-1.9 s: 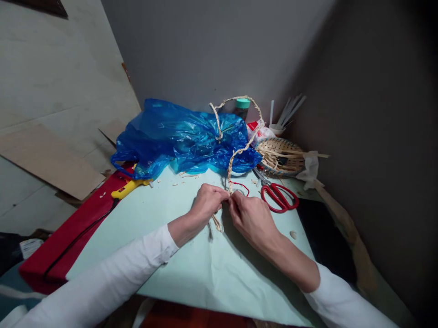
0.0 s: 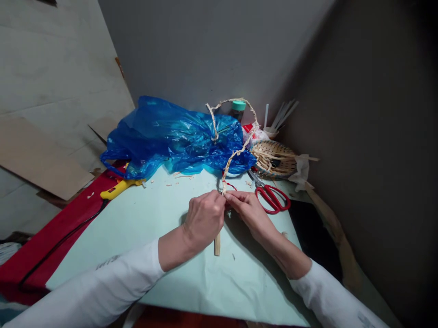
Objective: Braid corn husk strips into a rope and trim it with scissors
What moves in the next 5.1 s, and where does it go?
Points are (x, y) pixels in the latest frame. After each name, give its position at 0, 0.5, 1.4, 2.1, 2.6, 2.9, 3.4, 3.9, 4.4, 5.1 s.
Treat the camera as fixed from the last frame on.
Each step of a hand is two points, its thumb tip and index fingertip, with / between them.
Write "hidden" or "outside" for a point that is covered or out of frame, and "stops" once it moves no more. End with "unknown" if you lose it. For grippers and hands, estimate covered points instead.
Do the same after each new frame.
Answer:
left hand: (222, 202)/(222, 208) (226, 194)/(227, 197) (228, 202)/(234, 199) (214, 326)/(208, 313) (175, 217)/(183, 224) (227, 187)/(229, 189) (227, 199)/(227, 204) (224, 202)/(223, 209) (226, 200)/(226, 203) (223, 204)/(223, 201)
right hand: (224, 194)/(228, 209) (227, 191)/(229, 205) (223, 194)/(230, 208) (224, 197)/(230, 209) (224, 198)/(230, 209) (225, 196)/(229, 207) (226, 200)/(225, 209) (223, 203)/(222, 218) (228, 201)/(226, 211) (223, 197)/(227, 214)

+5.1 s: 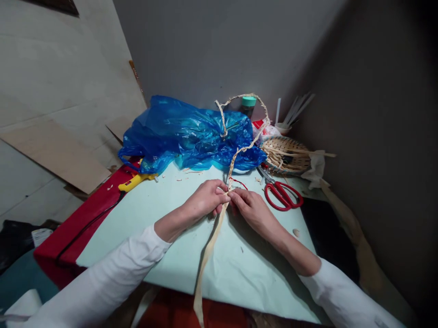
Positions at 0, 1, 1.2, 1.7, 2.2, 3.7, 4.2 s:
left hand: (231, 199)/(231, 196) (235, 194)/(230, 203) (240, 199)/(238, 202) (232, 202)/(233, 207) (232, 201)/(230, 207) (234, 202)/(229, 207) (229, 204)/(229, 213)
right hand: (231, 192)/(235, 209) (234, 196)/(236, 210) (234, 196)/(234, 211) (236, 201)/(239, 212) (235, 200)/(239, 214) (235, 200)/(238, 211) (232, 198)/(235, 211)

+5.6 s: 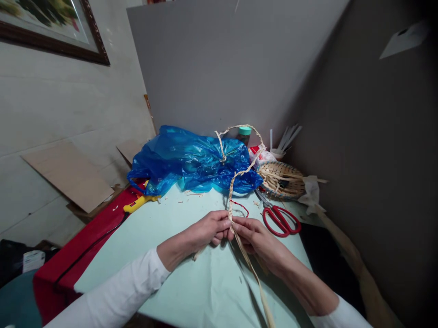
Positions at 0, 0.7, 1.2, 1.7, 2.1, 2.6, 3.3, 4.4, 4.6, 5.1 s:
braided corn husk rope: (246, 170) (245, 171) (246, 172) (248, 171) (248, 171) (253, 169) (255, 170) (253, 171) (253, 171) (265, 157)
loose corn husk strip: (304, 179) (304, 179) (304, 179) (304, 179) (304, 179) (304, 179) (304, 179) (303, 175) (308, 171) (306, 168)
left hand: (238, 222)/(235, 226) (233, 225)/(231, 230) (234, 225)/(233, 228) (232, 227)/(229, 219) (228, 228)/(225, 232) (234, 229)/(227, 232) (261, 187)/(261, 191) (285, 177)/(283, 178) (287, 170)/(289, 173) (283, 171)/(286, 174)
right hand: (230, 221)/(230, 233) (234, 244)/(227, 235) (231, 219)/(231, 231) (229, 221)/(234, 238) (229, 224)/(237, 242) (230, 223)/(236, 242) (231, 227)/(238, 241) (232, 232)/(224, 235) (231, 230)/(229, 239) (229, 227)/(235, 241)

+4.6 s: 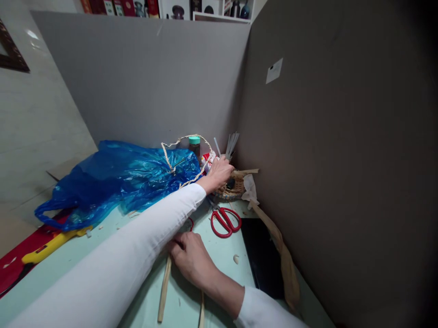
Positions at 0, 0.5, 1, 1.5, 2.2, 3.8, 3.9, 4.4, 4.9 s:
braided corn husk rope: (194, 179) (202, 165) (190, 181) (188, 183) (188, 180) stops
loose corn husk strip: (241, 172) (238, 170) (239, 194) (239, 194) (239, 194) (245, 190) (241, 191) (241, 185) (223, 189)
left hand: (228, 174)/(231, 176) (223, 175)/(227, 178) (179, 200)/(178, 202) (173, 238)/(166, 246) (173, 238)/(165, 247) (174, 242)/(171, 245) (175, 241)/(170, 246) (171, 231)/(168, 242) (173, 233)/(168, 245)
right hand: (173, 247)/(170, 258) (172, 244)/(175, 258) (171, 242)/(178, 258) (168, 244)/(173, 263) (168, 247)/(175, 262) (256, 193)/(255, 196) (254, 192)/(253, 195) (244, 185)/(242, 188) (222, 192)/(229, 202)

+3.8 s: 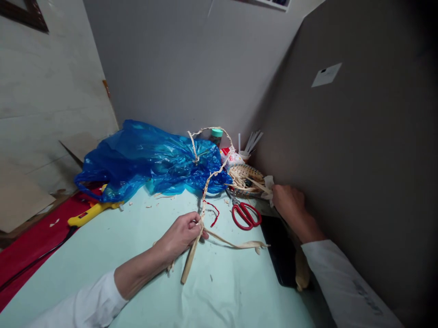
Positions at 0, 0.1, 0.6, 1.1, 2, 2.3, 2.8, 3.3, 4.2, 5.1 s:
loose corn husk strip: (264, 189) (260, 189) (263, 184) (256, 186) (216, 251) (204, 277) (195, 276) (176, 272) (147, 281) (222, 279)
left hand: (207, 227)/(203, 229) (208, 226)/(202, 230) (205, 217)/(200, 226) (207, 219)/(201, 229) (204, 225)/(208, 225) (208, 222)/(208, 227) (208, 222)/(208, 225) (204, 227)/(201, 229) (197, 230)/(195, 240) (208, 223)/(208, 224)
right hand: (278, 194)/(275, 196) (276, 192)/(273, 194) (268, 184)/(264, 187) (261, 188)/(264, 199) (217, 257)/(218, 270) (203, 269)/(204, 282) (206, 223)/(208, 227) (201, 223)/(209, 240) (202, 224)/(207, 242) (202, 222)/(204, 238)

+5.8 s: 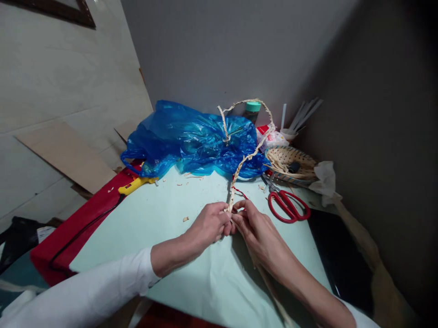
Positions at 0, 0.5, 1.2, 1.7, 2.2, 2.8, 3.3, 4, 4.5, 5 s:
loose corn husk strip: (263, 275) (267, 274) (272, 272) (273, 281) (268, 277) (260, 291) (254, 302) (209, 272) (211, 270) (218, 280)
left hand: (235, 214)/(237, 222) (234, 214)/(239, 217) (236, 219)/(235, 211) (231, 227)/(231, 235) (231, 212)/(227, 215) (236, 221)/(225, 234) (230, 222)/(228, 235) (242, 228)/(239, 230) (225, 219)/(224, 232) (235, 234)/(224, 249)
right hand: (235, 216)/(231, 213) (232, 238)/(224, 235) (228, 208)/(229, 221) (231, 213)/(234, 231) (233, 212)/(233, 231) (238, 222)/(241, 236) (228, 234)/(222, 237) (231, 215)/(231, 231) (230, 220)/(235, 241) (229, 222)/(237, 239)

